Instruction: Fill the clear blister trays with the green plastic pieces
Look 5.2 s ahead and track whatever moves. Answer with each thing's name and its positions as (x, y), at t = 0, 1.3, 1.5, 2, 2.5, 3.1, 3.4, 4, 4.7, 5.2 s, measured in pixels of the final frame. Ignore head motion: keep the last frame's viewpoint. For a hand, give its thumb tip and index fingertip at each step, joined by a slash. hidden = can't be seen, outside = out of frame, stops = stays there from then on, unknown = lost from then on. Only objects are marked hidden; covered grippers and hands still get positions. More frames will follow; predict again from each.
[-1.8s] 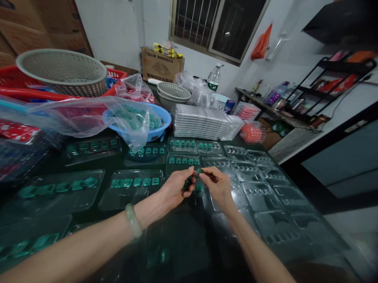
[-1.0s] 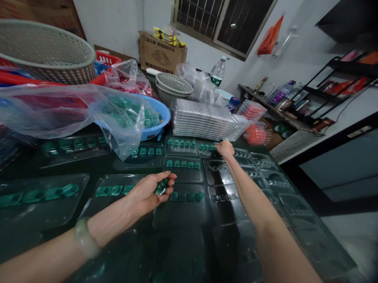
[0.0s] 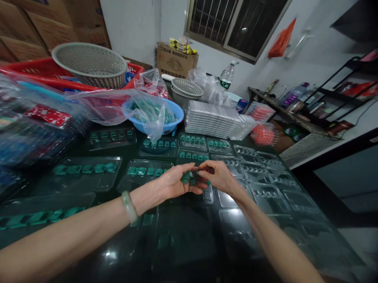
small green plastic piece: (196, 171) (200, 174) (202, 176) (206, 179) (233, 143) (229, 142) (229, 143) (228, 146) stops
small green plastic piece: hidden hidden hidden hidden hidden hidden hidden hidden (190, 193) (177, 213)
handful of green plastic pieces: (188, 178) (191, 183) (192, 183) (194, 188) (170, 175) (169, 174) (173, 171) (181, 171) (174, 195) (166, 216)
left hand: (197, 165)/(202, 171) (200, 178)/(203, 183) (204, 177)/(205, 181) (212, 180)/(208, 188) (184, 166)/(185, 170) (182, 164)/(183, 168) (184, 164)/(186, 166) (181, 155)/(191, 161) (188, 183)/(190, 184) (184, 207)/(186, 206)
right hand: (201, 172)/(198, 171) (205, 177)/(201, 173) (207, 181)/(203, 174) (209, 183)/(209, 180) (232, 141)/(234, 144) (229, 143)/(230, 143) (228, 145)/(229, 144) (222, 153)/(219, 150) (194, 194)/(192, 188) (183, 219)/(181, 205)

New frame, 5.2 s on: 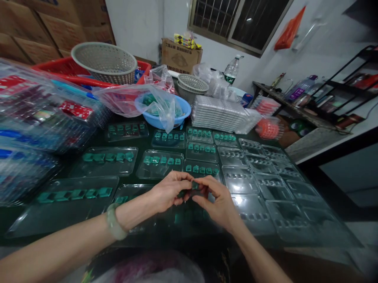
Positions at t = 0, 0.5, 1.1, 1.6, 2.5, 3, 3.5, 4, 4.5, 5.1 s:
small green plastic piece: (195, 186) (220, 173) (223, 149) stops
small green plastic piece: hidden hidden hidden hidden (197, 180) (207, 180) (206, 178) (205, 177) (205, 178) (214, 178)
handful of green plastic pieces: (182, 193) (181, 205) (172, 192) (174, 189) (192, 183) hidden hidden hidden hidden hidden
left hand: (198, 185)/(199, 186) (197, 191)/(196, 198) (186, 181)/(186, 182) (186, 177)/(188, 182) (196, 167)/(201, 174) (207, 178)/(207, 182) (209, 177)/(206, 184) (206, 181)/(205, 188) (205, 180)/(210, 182) (213, 178)/(216, 182)
right hand: (197, 196)/(194, 184) (223, 177)/(220, 172) (224, 150)/(224, 149) (221, 150)/(222, 151) (202, 181)/(199, 177) (209, 182)/(210, 175) (207, 185)/(206, 177) (210, 185)/(204, 175) (211, 185)/(206, 179) (217, 183)/(214, 177)

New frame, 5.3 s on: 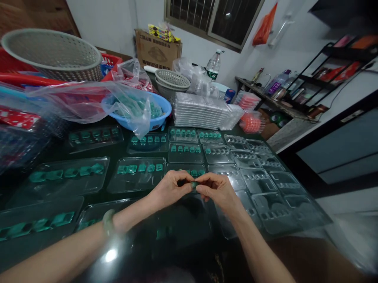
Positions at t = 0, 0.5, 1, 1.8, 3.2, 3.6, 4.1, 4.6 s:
small green plastic piece: (194, 185) (214, 149) (214, 151) stops
small green plastic piece: hidden (164, 175) (164, 179) (191, 172) (198, 184) (197, 182) (201, 179) (221, 150)
left hand: (195, 185)/(198, 187) (168, 179)/(171, 172) (169, 177)/(172, 173) (174, 161)/(187, 168) (197, 183)/(194, 187) (198, 178)/(194, 185) (201, 175)/(197, 178) (186, 169)/(187, 170)
right hand: (198, 187)/(196, 182) (214, 149)/(214, 147) (214, 151)/(213, 148) (196, 176)/(192, 169) (199, 184)/(202, 191) (200, 190)/(198, 180) (201, 184)/(201, 177) (221, 152)/(220, 149)

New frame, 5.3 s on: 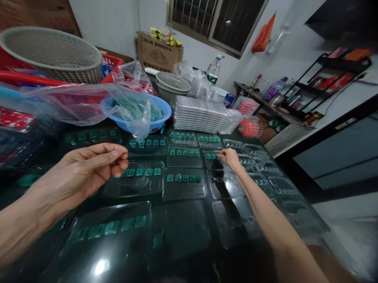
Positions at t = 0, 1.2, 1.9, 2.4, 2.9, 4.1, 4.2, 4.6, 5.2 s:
small green plastic piece: hidden hidden hidden hidden hidden (179, 180) (181, 181) (199, 177) (192, 180)
handful of green plastic pieces: hidden hidden hidden hidden (142, 103) (168, 155) (168, 155) (155, 167) (177, 186)

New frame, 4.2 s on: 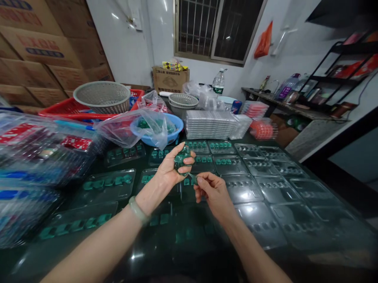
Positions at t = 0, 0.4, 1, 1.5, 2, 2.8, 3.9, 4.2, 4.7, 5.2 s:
small green plastic piece: (194, 179) (210, 177) (204, 178) (206, 182) (208, 177) (197, 123) (198, 176) (207, 176) (205, 185) (208, 187)
handful of green plastic pieces: (182, 158) (173, 166) (191, 183) (191, 190) (187, 192) (158, 186) (186, 195) (188, 199) (192, 202) (195, 202)
left hand: (185, 145)/(189, 150) (178, 153)/(180, 155) (203, 186)/(206, 181) (205, 184)/(202, 181) (196, 177)/(198, 178) (161, 172)/(166, 176) (191, 176)/(200, 183) (195, 180)/(203, 184) (200, 185)/(201, 186) (205, 188)/(205, 188)
right hand: (200, 178)/(198, 181) (213, 175)/(211, 177) (209, 178)/(205, 177) (208, 185)/(209, 185) (213, 178)/(211, 180) (197, 124)/(199, 121) (202, 175)/(197, 171) (212, 175)/(208, 171) (209, 187)/(211, 183) (214, 186)/(211, 184)

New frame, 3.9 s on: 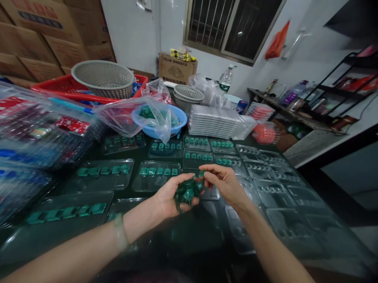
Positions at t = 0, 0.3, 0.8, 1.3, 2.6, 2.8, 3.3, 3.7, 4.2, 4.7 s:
small green plastic piece: (201, 175) (210, 176) (208, 185) (210, 187) (209, 195) (208, 193) (209, 195) (208, 199) (212, 205) (213, 200)
handful of green plastic pieces: (187, 193) (190, 197) (193, 201) (196, 201) (195, 204) (196, 203) (194, 203) (192, 205) (195, 211) (196, 207)
left hand: (194, 174)/(202, 182) (198, 179)/(205, 184) (203, 185)/(204, 185) (207, 188)/(207, 188) (208, 195)/(207, 192) (208, 192)/(206, 190) (208, 194)/(211, 190) (206, 196)/(207, 194) (210, 203)/(210, 206) (209, 196)/(209, 199)
right hand: (206, 174)/(200, 169) (216, 175)/(212, 170) (212, 187)/(214, 183) (217, 187)/(214, 184) (212, 198)/(211, 193) (210, 197)/(208, 194) (211, 197)/(212, 197) (210, 200)/(212, 200) (217, 203)/(216, 204) (217, 206)/(215, 198)

